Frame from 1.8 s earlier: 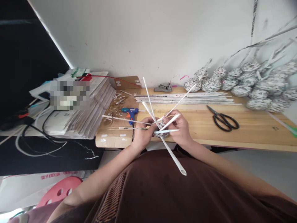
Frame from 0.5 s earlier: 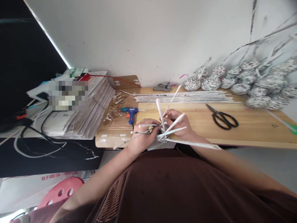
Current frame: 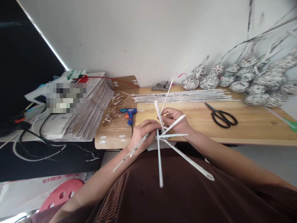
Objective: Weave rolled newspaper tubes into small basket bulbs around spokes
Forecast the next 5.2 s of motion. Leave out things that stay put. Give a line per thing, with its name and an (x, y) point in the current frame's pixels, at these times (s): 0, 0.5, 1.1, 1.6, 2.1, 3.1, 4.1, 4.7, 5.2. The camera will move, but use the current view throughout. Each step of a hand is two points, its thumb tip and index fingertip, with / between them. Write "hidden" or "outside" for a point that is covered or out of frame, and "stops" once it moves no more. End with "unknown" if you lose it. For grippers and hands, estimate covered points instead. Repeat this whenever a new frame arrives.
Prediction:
woven newspaper basket bulb with spokes: (161, 134) (162, 136) (162, 138) (154, 136) (144, 137) (135, 142) (129, 144) (112, 147) (105, 144)
left hand: (157, 128)/(164, 128) (157, 129)/(163, 129) (160, 129)/(160, 130) (150, 129)/(150, 130) (139, 127)/(137, 126) (131, 133)/(128, 130) (122, 134)/(122, 131) (101, 139)/(102, 136) (97, 136)/(100, 134)
right hand: (156, 118)/(161, 118) (161, 129)/(161, 120) (160, 127)/(161, 126) (148, 122)/(146, 125) (133, 118)/(136, 118) (124, 121)/(128, 123) (129, 117)/(131, 118) (123, 125)/(133, 124) (132, 111)/(131, 114)

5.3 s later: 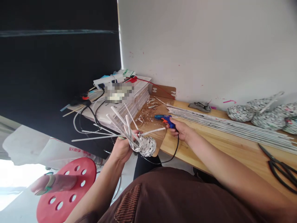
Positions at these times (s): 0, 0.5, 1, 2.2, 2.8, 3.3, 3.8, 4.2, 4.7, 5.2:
woven newspaper basket bulb with spokes: (142, 144) (150, 139) (153, 141) (153, 144) (145, 139) (122, 137) (127, 140) (135, 140) (144, 139) (145, 138)
blue hot glue gun: (167, 120) (190, 135) (182, 138) (178, 144) (179, 146) (167, 120) (163, 119) (164, 122) stops
left hand: (140, 135)/(138, 132) (147, 132)/(144, 129) (151, 133)/(147, 130) (151, 136)/(148, 131) (143, 131)/(139, 128) (115, 128)/(114, 124) (121, 130)/(119, 127) (131, 131)/(128, 128) (142, 130)/(137, 127) (143, 129)/(139, 127)
right hand: (169, 118)/(168, 123) (183, 144)/(182, 149) (178, 147)/(175, 146) (178, 153)/(178, 152) (180, 152)/(181, 153) (169, 119)/(164, 129) (164, 115)/(161, 125) (185, 125)/(183, 127) (187, 120)/(186, 120) (186, 115)/(183, 114)

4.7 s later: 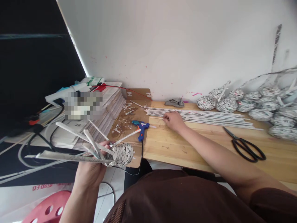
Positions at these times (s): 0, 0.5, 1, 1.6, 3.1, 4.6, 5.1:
woven newspaper basket bulb with spokes: (117, 154) (120, 152) (119, 153) (121, 150) (129, 152) (137, 156) (141, 156)
long rolled newspaper tube: hidden hidden hidden hidden (176, 130) (200, 147) (204, 148)
left hand: (111, 146)/(109, 142) (114, 144)/(112, 141) (115, 146)/(112, 142) (117, 143)/(114, 140) (122, 143)/(121, 140) (135, 148)/(136, 145) (137, 149)/(137, 145)
right hand: (164, 118)/(164, 119) (162, 114)/(159, 114) (161, 115)/(160, 115) (159, 110)/(158, 110) (154, 137)/(149, 138) (153, 150)/(150, 158) (154, 149)/(150, 151)

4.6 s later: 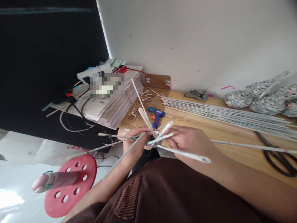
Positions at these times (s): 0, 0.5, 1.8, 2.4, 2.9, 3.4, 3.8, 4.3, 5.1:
woven newspaper basket bulb with spokes: (153, 139) (157, 140) (159, 142) (161, 142) (163, 139) (168, 139) (170, 137) (172, 139) (175, 137)
long rolled newspaper tube: (227, 143) (232, 144) (235, 146) (236, 145) (240, 146) (243, 136) (242, 136) (250, 142) (248, 136)
left hand: (152, 132)/(153, 129) (153, 132)/(153, 129) (154, 134)/(154, 133) (155, 134)/(156, 133) (159, 132)/(157, 130) (165, 132)/(165, 129) (167, 131)/(166, 130) (169, 130)/(166, 127) (173, 129)/(170, 124)
right hand: (170, 137)/(165, 143) (171, 136)/(166, 137) (169, 137)/(165, 138) (169, 136)/(165, 139) (169, 137)/(163, 133) (171, 134)/(169, 134) (174, 135)/(172, 137) (180, 137)/(174, 136) (178, 132)/(177, 130)

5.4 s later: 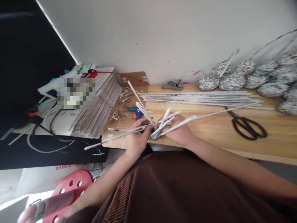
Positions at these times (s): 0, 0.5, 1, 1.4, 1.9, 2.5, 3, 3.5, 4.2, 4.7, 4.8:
woven newspaper basket bulb with spokes: (155, 132) (156, 130) (159, 129) (159, 129) (161, 130) stops
long rolled newspaper tube: (211, 115) (210, 111) (211, 111) (210, 110) (213, 105) (214, 105) (211, 104) (211, 108) stops
left hand: (153, 125)/(152, 119) (153, 123)/(152, 117) (156, 124)/(154, 111) (156, 124)/(155, 114) (156, 128)/(156, 122) (157, 125)/(158, 125) (158, 124)/(157, 125) (160, 126)/(157, 124) (158, 125)/(157, 125) stops
right hand: (157, 125)/(159, 125) (158, 131)/(155, 128) (159, 127)/(159, 127) (156, 121)/(161, 124) (159, 122)/(164, 124) (158, 126)/(161, 124) (157, 127)/(160, 125) (158, 130)/(166, 125) (160, 130)/(162, 127) (163, 129)/(164, 129) (162, 127)/(164, 128)

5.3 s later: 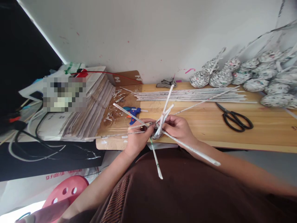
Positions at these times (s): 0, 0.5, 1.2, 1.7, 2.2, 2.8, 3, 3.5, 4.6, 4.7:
long rolled newspaper tube: (200, 103) (199, 101) (198, 103) (199, 103) (199, 105) (206, 107) (211, 104) (212, 99) (209, 96) (208, 100)
left hand: (154, 125)/(155, 122) (153, 124)/(154, 125) (154, 126)/(155, 119) (154, 124)/(156, 123) (157, 125)/(152, 126) (147, 130)/(149, 120) (149, 125)/(150, 122) (153, 127)/(152, 126) (154, 125)/(154, 126) (154, 125)/(154, 124)

